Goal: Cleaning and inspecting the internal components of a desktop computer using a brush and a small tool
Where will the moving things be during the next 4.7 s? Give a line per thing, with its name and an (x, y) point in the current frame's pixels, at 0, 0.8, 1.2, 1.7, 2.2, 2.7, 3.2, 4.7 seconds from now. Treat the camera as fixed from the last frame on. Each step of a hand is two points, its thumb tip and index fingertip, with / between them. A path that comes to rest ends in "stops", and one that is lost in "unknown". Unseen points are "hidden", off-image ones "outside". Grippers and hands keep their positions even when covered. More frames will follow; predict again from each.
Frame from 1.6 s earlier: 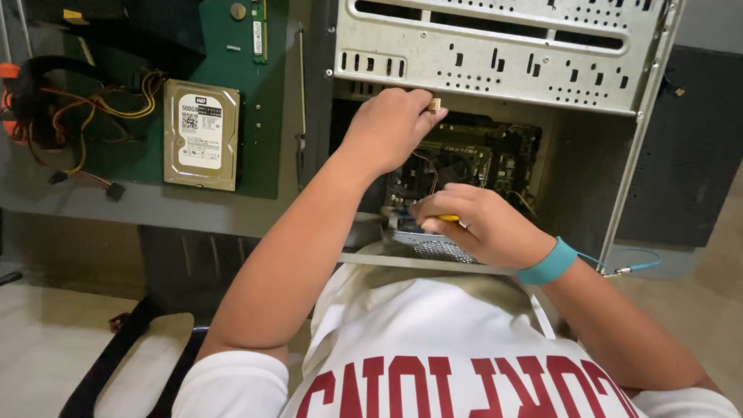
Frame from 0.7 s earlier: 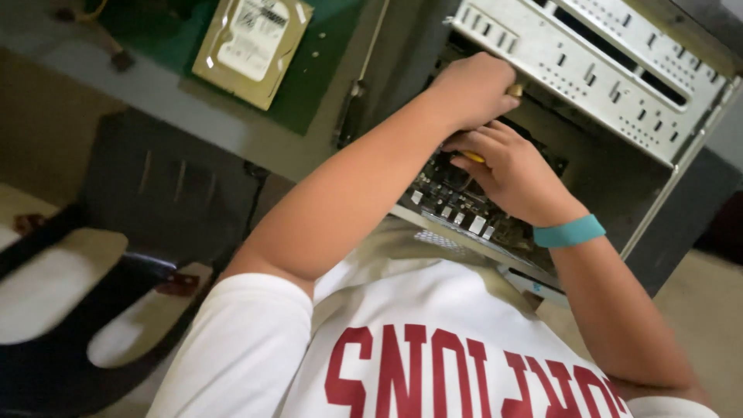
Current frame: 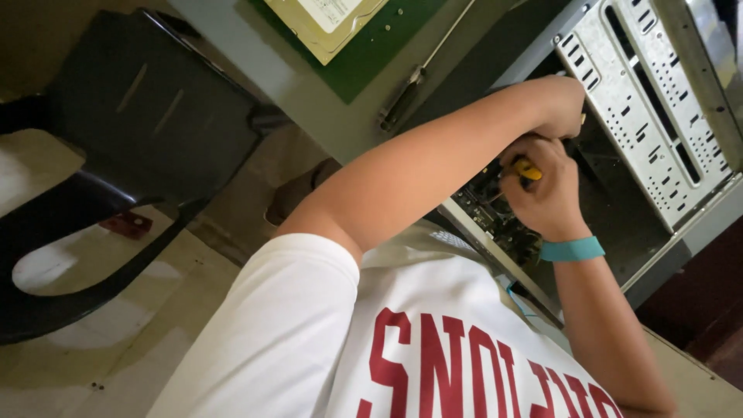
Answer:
small paintbrush with yellow and blue handle: (520, 167) (517, 174) (532, 166) (501, 186) (523, 176) (504, 128) (510, 142) (484, 130)
CPU fan cable with white connector: (582, 118) (572, 117) (575, 115) (574, 114) (583, 113) (575, 195) stops
left hand: (576, 127)/(559, 128) (563, 127)/(552, 124) (572, 120)/(556, 122) (568, 121)/(556, 119) (584, 123)/(563, 129) (514, 79)/(514, 29) (499, 90)/(495, 62) (513, 82)/(509, 60)
right hand: (514, 176)/(506, 167) (509, 175)/(498, 169) (531, 176)/(513, 170) (497, 199)/(485, 200) (518, 178)/(504, 174) (513, 115)/(503, 119) (515, 141)/(507, 143) (476, 132)/(472, 128)

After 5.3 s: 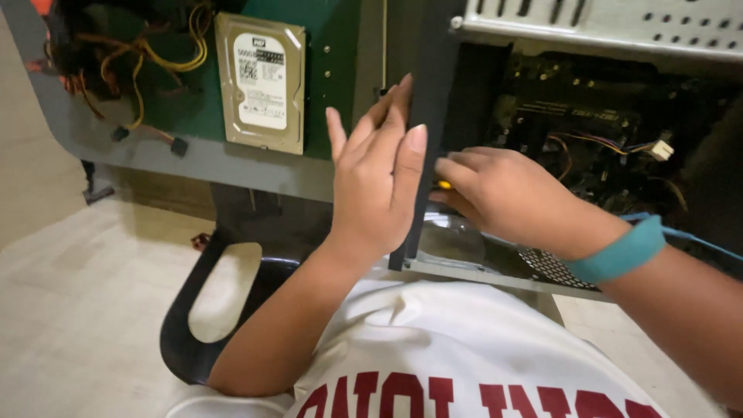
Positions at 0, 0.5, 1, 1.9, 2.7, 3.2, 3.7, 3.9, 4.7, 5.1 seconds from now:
small paintbrush with yellow and blue handle: (443, 186) (447, 193) (445, 189) (442, 179) (444, 169) (433, 181) (441, 173) (428, 186) (441, 178) (502, 140)
left hand: (416, 137)/(412, 86) (418, 138)/(414, 91) (417, 135)/(414, 89) (421, 127)/(412, 80) (424, 126)/(414, 77) (425, 123)/(412, 84) (419, 118)/(407, 86) (420, 123)/(407, 91) stops
right hand: (430, 201)/(443, 179) (434, 204)/(454, 195) (433, 202)/(459, 198) (439, 190)/(436, 165) (434, 195)/(441, 176) (424, 203)/(437, 191) (425, 189)/(438, 191) (418, 202)/(435, 189) (425, 193)/(433, 192) (481, 144)/(477, 152)

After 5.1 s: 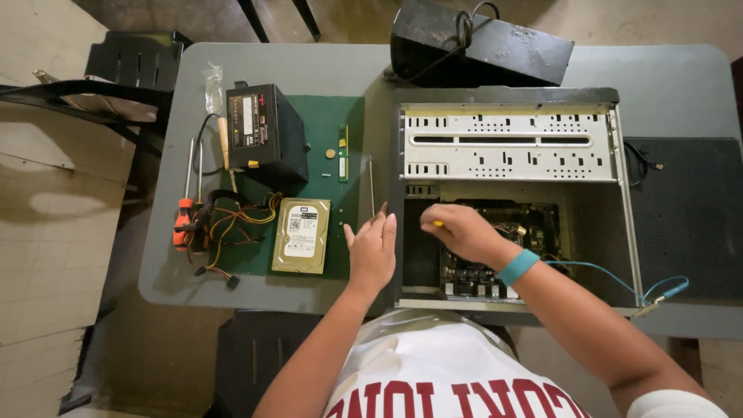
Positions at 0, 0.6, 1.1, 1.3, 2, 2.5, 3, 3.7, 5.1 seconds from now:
small paintbrush with yellow and blue handle: (437, 224) (441, 227) (442, 220) (446, 217) (447, 224) (435, 240) (444, 211) (443, 216) (419, 230)
right hand: (427, 228)/(426, 232) (431, 234)/(432, 230) (436, 224)/(435, 224) (438, 224)/(433, 223) (433, 230)/(427, 223) (431, 244)/(427, 247) (438, 210)/(431, 207) (433, 217)/(431, 221) (410, 234)/(420, 236)

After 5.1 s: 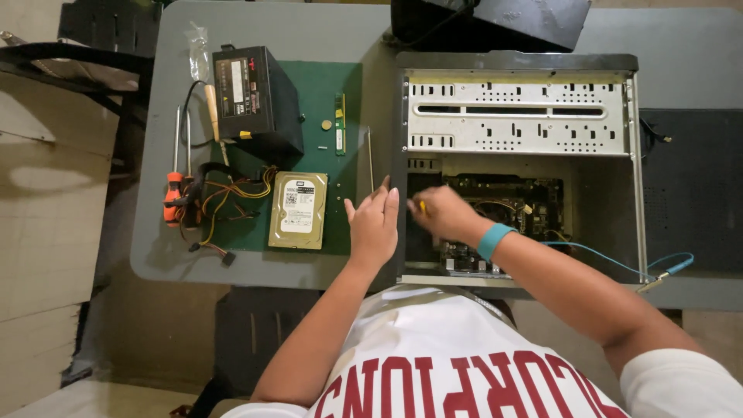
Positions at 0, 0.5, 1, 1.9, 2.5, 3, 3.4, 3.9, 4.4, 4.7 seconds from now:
small paintbrush with yellow and blue handle: (420, 208) (427, 194) (440, 187) (427, 222) (429, 221) (430, 222) (426, 221) (426, 220) (429, 214) (431, 210)
right hand: (411, 212)/(421, 214) (416, 190)/(425, 197) (421, 178)/(433, 190) (433, 254)/(435, 246) (414, 269)/(431, 249) (422, 264)/(444, 256) (417, 262)/(434, 251) stops

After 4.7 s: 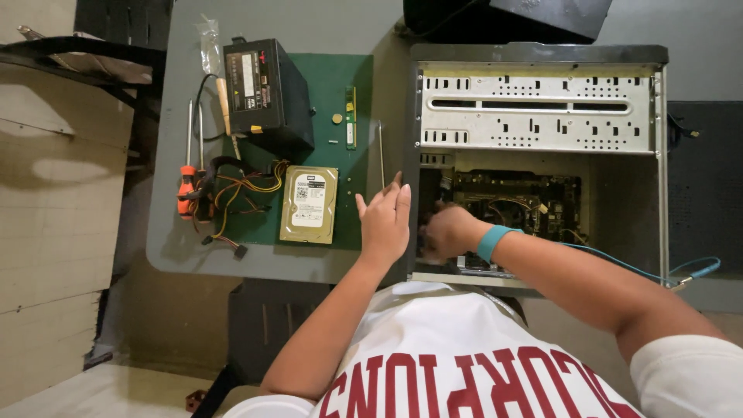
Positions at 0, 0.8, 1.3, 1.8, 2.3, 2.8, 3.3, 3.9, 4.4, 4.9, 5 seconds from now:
small paintbrush with yellow and blue handle: (442, 206) (435, 210) (432, 207) (428, 224) (476, 218) (590, 183) (591, 181) (565, 183) (578, 181) (522, 100) (508, 95)
left hand: (410, 187)/(404, 182) (410, 187)/(403, 180) (408, 186)/(403, 177) (408, 187)/(404, 176) (407, 174)/(396, 163) (445, 120)/(414, 89) (436, 117)/(413, 88) (436, 116)/(417, 87) (429, 113)/(414, 84) (411, 131)/(396, 105) (413, 131)/(397, 104)
right hand: (425, 254)/(447, 248) (428, 248)/(452, 243) (425, 244)/(446, 237) (431, 252)/(444, 246) (468, 226)/(459, 231) (562, 199)/(574, 201) (581, 174)/(575, 179) (553, 203)/(552, 209) (563, 203)/(562, 208) (541, 80)/(518, 103) (520, 78)/(509, 100)

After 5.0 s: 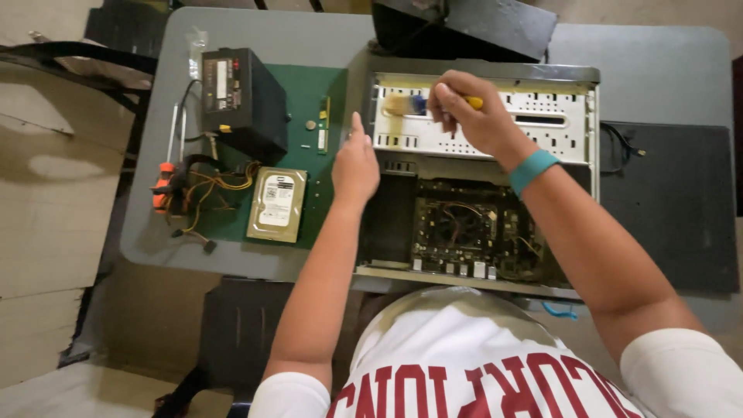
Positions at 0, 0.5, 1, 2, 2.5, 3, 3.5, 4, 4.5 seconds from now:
small paintbrush with yellow and blue handle: (431, 104) (451, 107) (682, 136) (546, 217) (538, 221) (541, 201) (516, 197) (446, 188) (435, 187)
right hand: (438, 90)/(434, 110) (458, 79)/(455, 104) (636, 117)/(656, 128) (537, 222)/(538, 241) (527, 229)/(528, 244) (534, 202)/(544, 221) (532, 204)/(525, 212) (448, 201)/(447, 201) (428, 182)/(426, 189)

